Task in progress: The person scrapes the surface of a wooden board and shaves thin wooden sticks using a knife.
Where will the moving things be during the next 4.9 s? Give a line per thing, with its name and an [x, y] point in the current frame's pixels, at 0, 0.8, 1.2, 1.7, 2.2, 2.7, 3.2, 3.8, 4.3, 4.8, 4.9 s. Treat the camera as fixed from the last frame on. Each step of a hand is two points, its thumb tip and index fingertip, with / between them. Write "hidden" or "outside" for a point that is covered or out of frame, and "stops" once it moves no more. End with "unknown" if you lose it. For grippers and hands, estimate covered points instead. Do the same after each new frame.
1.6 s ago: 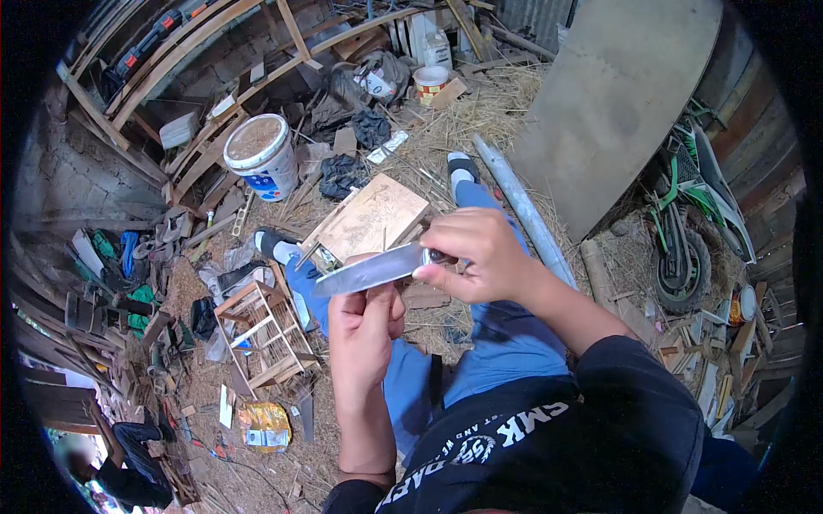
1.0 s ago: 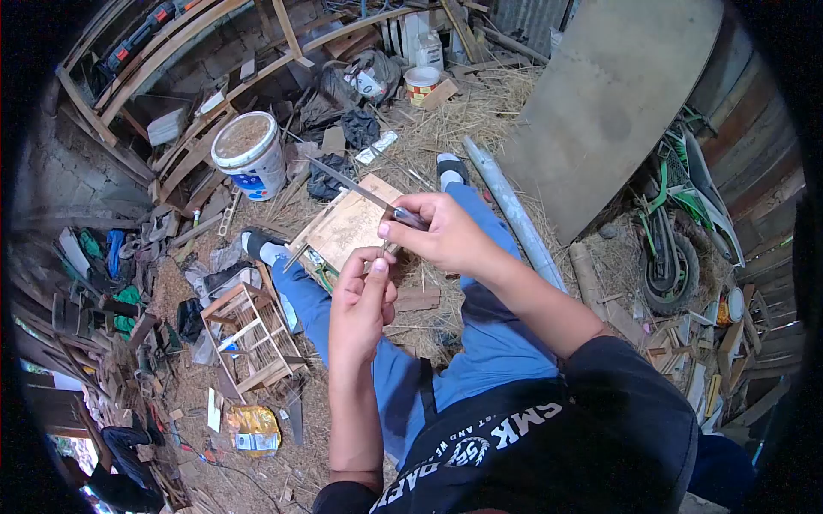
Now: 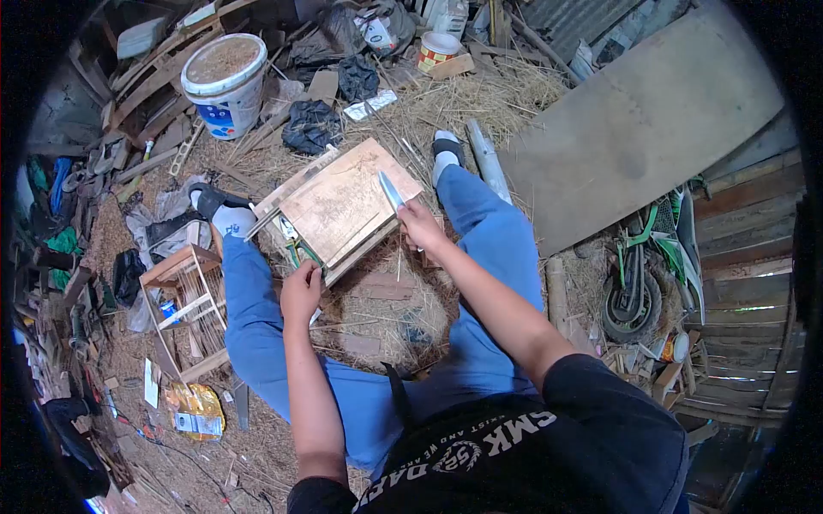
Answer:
steel knife with dark handle: [395, 199] [385, 210] [382, 213] [423, 165] [473, 165] [499, 169] [430, 169] [388, 210] [377, 223] [354, 244] [368, 228]
thin wooden stick: [358, 242] [357, 240] [354, 241] [364, 224] [391, 237] [409, 244] [381, 229] [364, 235] [358, 238] stops
left hand: [318, 270]/[315, 271] [320, 265]/[318, 267] [321, 264]/[318, 268] [310, 276]/[310, 274] [314, 304]/[312, 300] [324, 311]/[322, 306] [326, 269]/[323, 267] stops
right hand: [399, 208]/[398, 218] [387, 216]/[390, 222] [384, 220]/[388, 224] [402, 189]/[401, 189] [441, 202]/[434, 198] [464, 210]/[455, 204] [411, 190]/[411, 192] [391, 216]/[394, 227] [382, 230]/[384, 239] [364, 254]/[368, 263] [378, 235]/[378, 243]

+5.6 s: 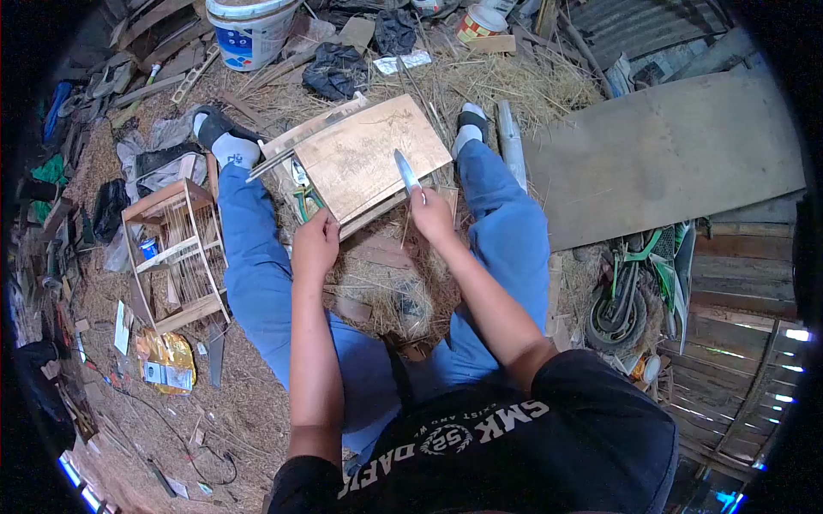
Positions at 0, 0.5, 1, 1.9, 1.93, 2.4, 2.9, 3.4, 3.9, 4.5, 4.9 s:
steel knife with dark handle: [409, 177] [404, 185] [374, 201] [359, 213] [369, 200] [372, 198] [404, 182] [397, 183] [370, 201] [378, 193] [380, 195]
right hand: [413, 187]/[412, 203] [410, 194]/[408, 203] [381, 213]/[382, 226] [373, 220]/[374, 226] [382, 211]/[383, 219] [381, 210]/[385, 223] [408, 193]/[408, 206] [401, 197]/[402, 208] [378, 213]/[383, 228] [387, 206]/[388, 218] [388, 207]/[390, 221]

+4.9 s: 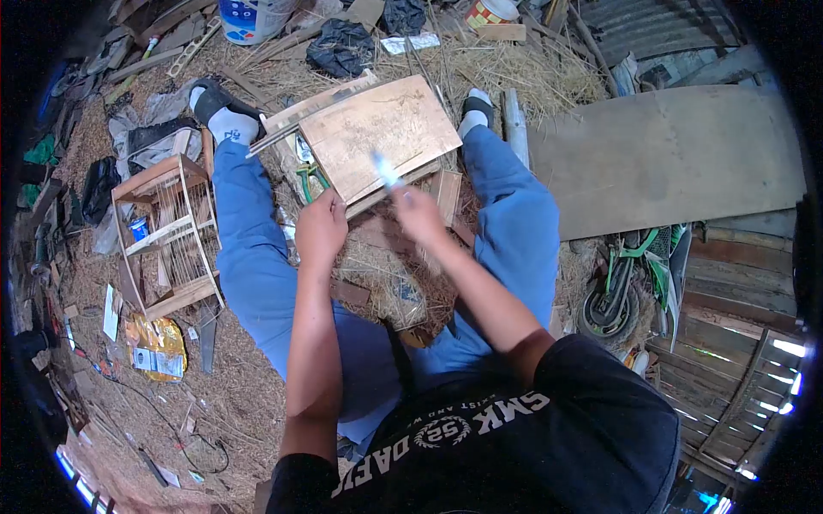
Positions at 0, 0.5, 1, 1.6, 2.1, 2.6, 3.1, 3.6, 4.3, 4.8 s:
steel knife with dark handle: [388, 176] [420, 159] [391, 173] [373, 189] [401, 181] [396, 185] [402, 179] [424, 165] [419, 173] [435, 167]
right hand: [397, 189]/[397, 203] [421, 172]/[418, 185] [399, 184]/[401, 194] [392, 201]/[403, 208] [412, 190]/[422, 201] [406, 196]/[419, 201] [412, 190]/[422, 199] [429, 175]/[437, 191] [419, 189]/[427, 199] [429, 185]/[435, 199]

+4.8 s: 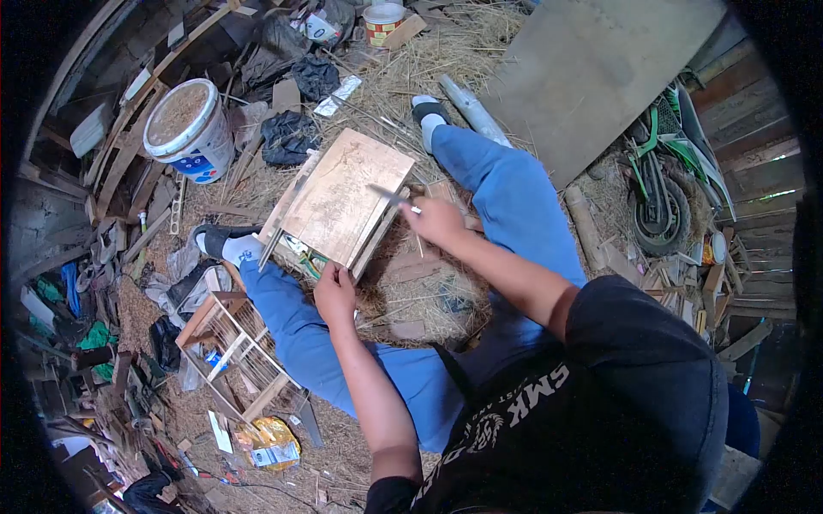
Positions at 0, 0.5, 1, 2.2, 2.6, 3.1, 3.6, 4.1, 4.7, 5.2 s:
steel knife with dark handle: [395, 198] [404, 191] [450, 153] [683, 78] [685, 22] [651, 67] [629, 139] [600, 105] [661, 88] [657, 84]
thin wooden stick: [370, 233] [372, 232] [330, 211] [552, 264] [549, 230] [398, 230] [302, 305] [403, 271] [557, 290] [549, 303]
left hand: [343, 269]/[341, 275] [345, 270]/[343, 274] [371, 292]/[365, 286] [498, 366]/[496, 358] [452, 373]/[447, 359] [331, 453]/[302, 463] [429, 288]/[424, 263] [495, 339]/[490, 330] [532, 364]/[526, 358] [510, 375]/[509, 367]
right hand: [397, 216]/[413, 222] [404, 206]/[418, 215] [433, 185]/[432, 196] [653, 214]/[615, 202] [658, 104]/[634, 96] [607, 130]/[595, 132] [582, 223]/[573, 223] [571, 176]/[552, 178] [633, 225]/[598, 218] [625, 233]/[599, 217]

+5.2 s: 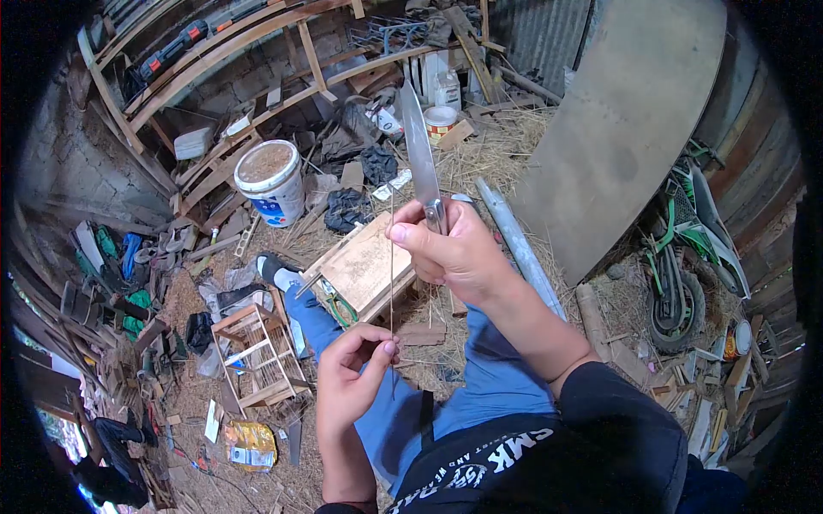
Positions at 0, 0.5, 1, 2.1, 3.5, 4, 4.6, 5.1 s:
steel knife with dark handle: [423, 164] [424, 161] [396, 172] [371, 286] [399, 253] [394, 243] [400, 254] [388, 277]
thin wooden stick: [392, 280] [389, 279] [371, 239] [371, 296] [372, 287] [376, 286] stops
left hand: [391, 345]/[392, 340] [388, 343]/[387, 339] [363, 295]/[365, 296] [357, 312]/[358, 317] [356, 313]/[359, 319] [360, 308]/[360, 315] [355, 310]/[354, 317] [354, 309]/[353, 316]
right hand: [395, 230]/[397, 229] [398, 221]/[395, 226] [378, 208]/[381, 210] [376, 292]/[393, 297] [399, 263]/[410, 272] [386, 260]/[390, 265] [404, 262]/[408, 269] [393, 282]/[400, 288]

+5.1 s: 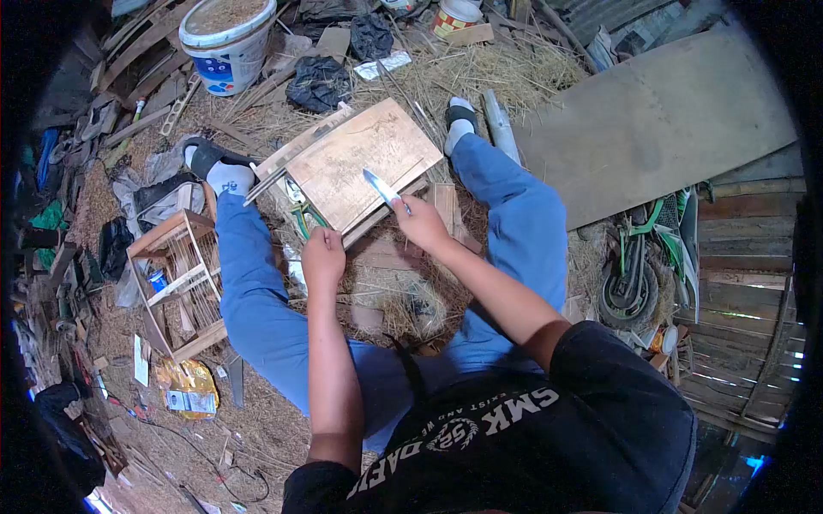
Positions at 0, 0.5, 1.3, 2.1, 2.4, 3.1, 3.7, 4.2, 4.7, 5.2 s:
steel knife with dark handle: [387, 191] [403, 180] [370, 211] [361, 213] [381, 195] [379, 196] [376, 196] [400, 176] [402, 175] [390, 187]
right hand: [395, 201]/[398, 208] [406, 195]/[407, 205] [375, 220]/[379, 225] [371, 224]/[376, 230] [388, 205]/[391, 216] [387, 209]/[388, 217] [384, 209]/[388, 221] [406, 186]/[410, 196] [408, 183]/[413, 194] [397, 195]/[402, 205]

